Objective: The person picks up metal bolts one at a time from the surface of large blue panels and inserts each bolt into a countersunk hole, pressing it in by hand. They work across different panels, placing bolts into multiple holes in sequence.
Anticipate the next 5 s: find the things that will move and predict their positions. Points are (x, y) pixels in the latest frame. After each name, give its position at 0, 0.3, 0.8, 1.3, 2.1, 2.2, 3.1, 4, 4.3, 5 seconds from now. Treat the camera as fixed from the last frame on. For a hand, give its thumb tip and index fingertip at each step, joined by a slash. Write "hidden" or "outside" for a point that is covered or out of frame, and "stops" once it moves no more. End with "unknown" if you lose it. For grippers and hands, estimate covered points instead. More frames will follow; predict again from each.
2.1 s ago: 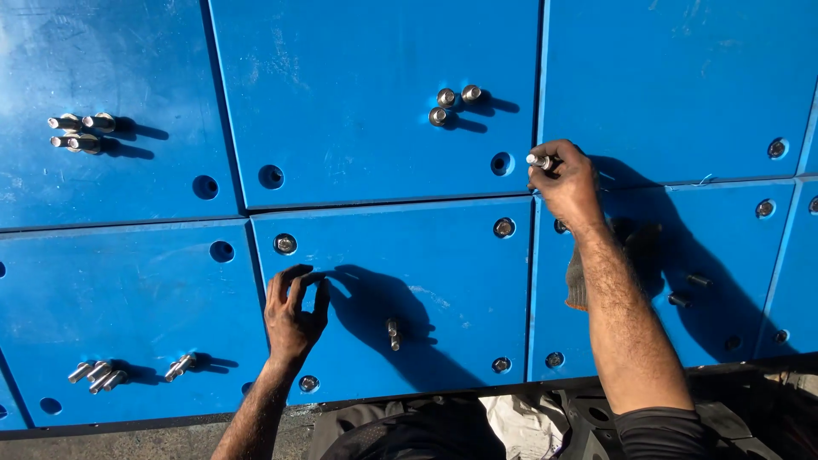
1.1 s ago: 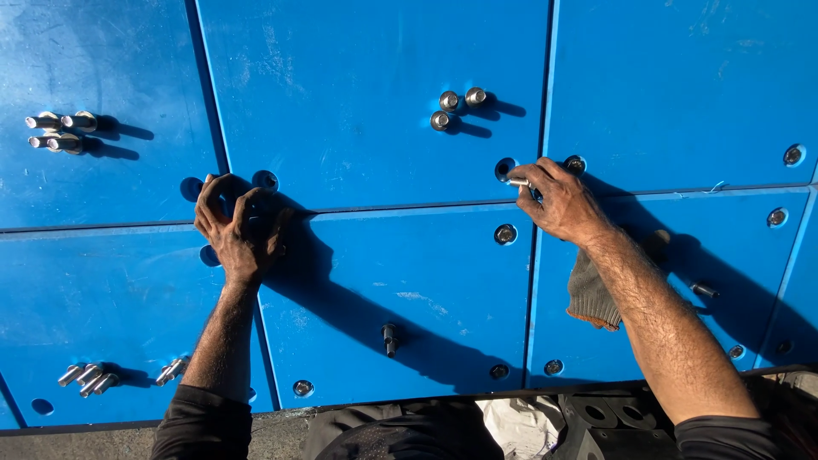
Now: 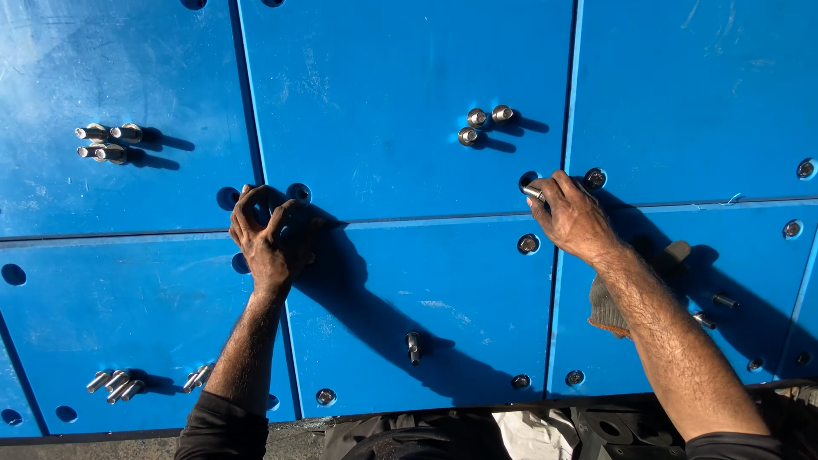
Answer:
steel hex bolt: (536, 194) (538, 204) (560, 197) (554, 190) (554, 192) (551, 192) (552, 178) (556, 148) (557, 138) (557, 138)
steel hex bolt: (468, 137) (468, 137) (468, 137) (468, 137) (468, 137) (468, 137) (468, 137) (390, 35) outside outside
left hand: (323, 234)/(300, 207) (320, 224)/(304, 205) (325, 231)/(313, 203) (333, 235)/(319, 206) (337, 225)/(321, 199) (338, 222)/(320, 198) (443, 182)/(434, 161) (405, 54)/(393, 44) outside outside
right hand: (532, 205)/(536, 189) (538, 216)/(539, 200) (559, 205)/(574, 183) (560, 194)/(571, 181) (557, 197)/(564, 188) (550, 199)/(557, 189) (549, 185)/(572, 181) (567, 175)/(588, 190) (615, 163)/(619, 175) (598, 148)/(610, 162)

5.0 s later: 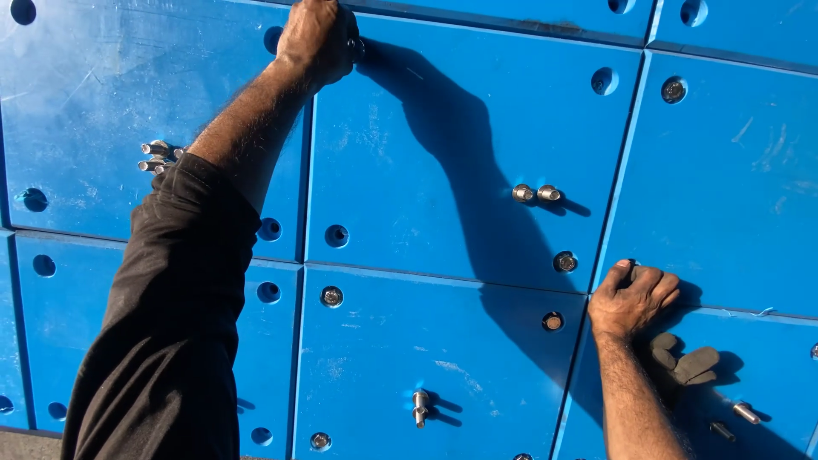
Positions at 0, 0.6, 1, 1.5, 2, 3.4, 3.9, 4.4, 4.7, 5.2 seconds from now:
steel hex bolt: (354, 49) (354, 45) (364, 35) (364, 31) (361, 34) (369, 21) (368, 22) (372, 19) (367, 18) (379, 21)
left hand: (341, 50)/(348, 35) (353, 38)/(341, 33) (357, 29)/(344, 15) (354, 24)/(349, 28) (359, 33)/(346, 29) (358, 21)/(357, 13) (363, 23)/(365, 16) (360, 21)/(351, 20) (343, 26)/(358, 7) (363, 19)/(374, 7)
right hand: (621, 263)/(633, 278) (622, 260)/(635, 274) (625, 257)/(640, 272) (626, 255)/(639, 270) (629, 253)/(643, 268) (632, 252)/(647, 266) (632, 252)/(645, 267) (635, 248)/(650, 260) (636, 251)/(651, 263) (651, 245)/(663, 257)

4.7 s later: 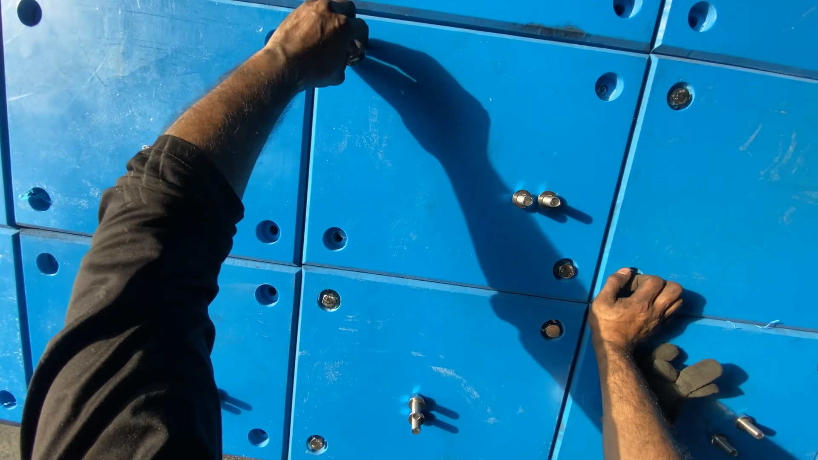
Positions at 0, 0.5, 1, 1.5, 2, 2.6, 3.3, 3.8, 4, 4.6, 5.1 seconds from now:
steel hex bolt: (355, 51) (367, 55) (337, 58) (316, 47) stops
steel hex bolt: (550, 201) (550, 201) (544, 208) (607, 120) (658, 55) (617, 78) (615, 82) (619, 84) (621, 85) (627, 89) (629, 88)
left hand: (333, 57)/(348, 39) (353, 51)/(363, 40) (336, 71)/(341, 60) (350, 88)/(353, 63) (362, 103)/(356, 70) (368, 105)/(357, 67) (370, 103)/(361, 69) (372, 101)/(365, 71) (374, 104)/(366, 72) stops
right hand: (623, 274)/(638, 286) (636, 269)/(648, 281) (538, 216)/(550, 205) (604, 115)/(612, 82) (661, 29)/(643, 49) (599, 89)/(618, 68) (611, 95)/(640, 75) (603, 83)/(643, 73) (610, 80)/(648, 101) (611, 95)/(644, 84) (618, 88)/(659, 107)

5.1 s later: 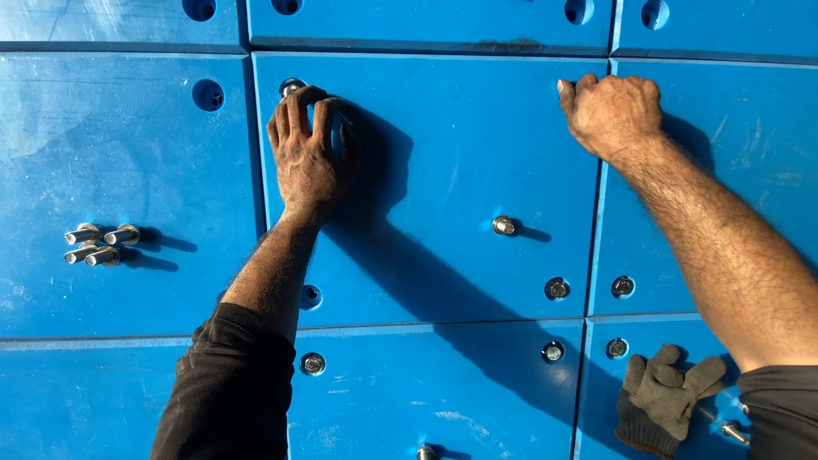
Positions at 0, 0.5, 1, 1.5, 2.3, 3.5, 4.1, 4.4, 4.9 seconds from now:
steel hex bolt: (293, 88) (295, 90) (304, 100) (315, 179) hidden hidden hidden hidden hidden
steel hex bolt: (572, 94) (573, 93) (580, 91) (593, 175) stops
steel hex bolt: (504, 226) (504, 226) (504, 226) (504, 226) (352, 443) (318, 427) (321, 424) (312, 438) (316, 429)
left hand: (349, 133)/(338, 101) (311, 100)/(296, 88) (312, 102)/(318, 94) (289, 279)/(278, 261) (353, 422)/(335, 392) (352, 415)/(331, 384) (353, 414)/(332, 381) stops
right hand: (567, 95)/(602, 109) (568, 104)/(594, 90) (579, 97)/(610, 103) (532, 288)/(534, 255) (378, 399)/(371, 379) (359, 377)/(376, 362) (361, 371)/(396, 357) (361, 376)/(389, 362) (372, 368)/(399, 356)

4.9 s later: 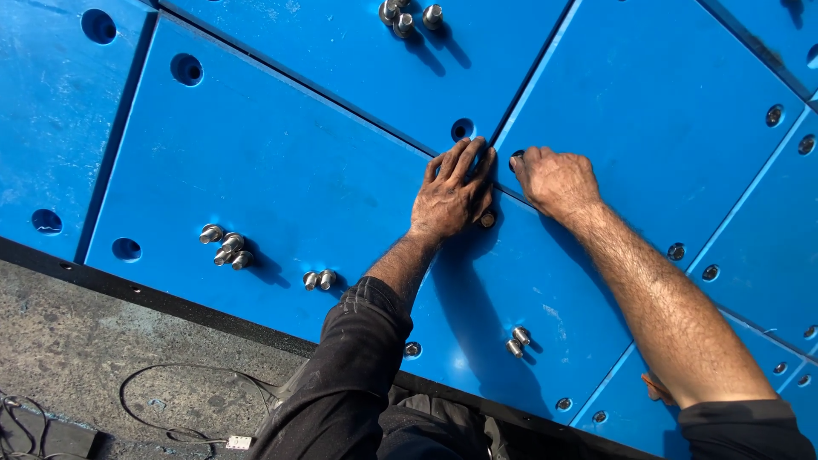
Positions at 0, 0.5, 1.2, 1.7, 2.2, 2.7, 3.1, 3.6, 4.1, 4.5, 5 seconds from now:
steel hex bolt: (518, 158) (517, 158) (426, 172) stops
left hand: (491, 191)/(494, 153) (492, 190)/(494, 149) (497, 180)/(501, 142) (278, 348)/(276, 337) (137, 271)/(129, 259) (93, 299)/(68, 261) (102, 285)/(91, 251) (92, 283)/(100, 267) (72, 288)/(88, 269) (19, 303)/(35, 280) (61, 289)/(71, 267)
right hand: (517, 168)/(540, 173) (521, 166)/(536, 149) (493, 176)/(505, 191) (400, 344)/(415, 346) (314, 286)/(318, 271) (328, 363)/(343, 343) (346, 358)/(351, 342) (344, 351)/(352, 337) (314, 365)/(329, 352) (279, 375)/(290, 360) (297, 369)/(310, 354)

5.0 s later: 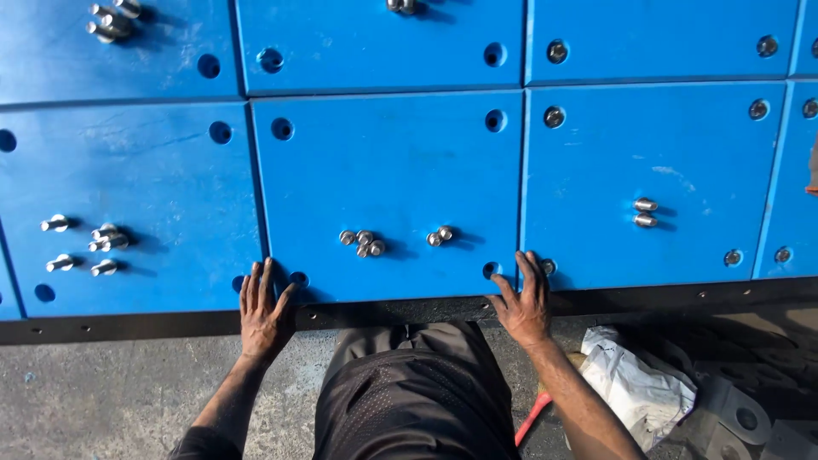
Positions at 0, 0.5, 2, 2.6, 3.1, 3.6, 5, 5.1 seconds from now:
steel hex bolt: (435, 239) (435, 239) (435, 239) (435, 239) (435, 239) (435, 239) (363, 240) (358, 237)
steel hex bolt: (445, 234) (445, 234) (445, 234) (445, 234) (445, 234) (445, 234) (540, 200) (541, 202)
left hand: (295, 304)/(296, 283) (293, 306)/(294, 277) (306, 294)/(320, 273) (322, 264)/(320, 243) (316, 262)/(318, 235) (348, 255)/(336, 227) (372, 240)/(363, 225) (370, 236)/(362, 223)
right hand: (487, 296)/(494, 274) (486, 290)/(490, 266) (507, 282)/(516, 264) (500, 252)/(509, 231) (503, 241)/(504, 219) (488, 220)/(501, 197) (536, 201)/(543, 193) (535, 203)/(548, 195)

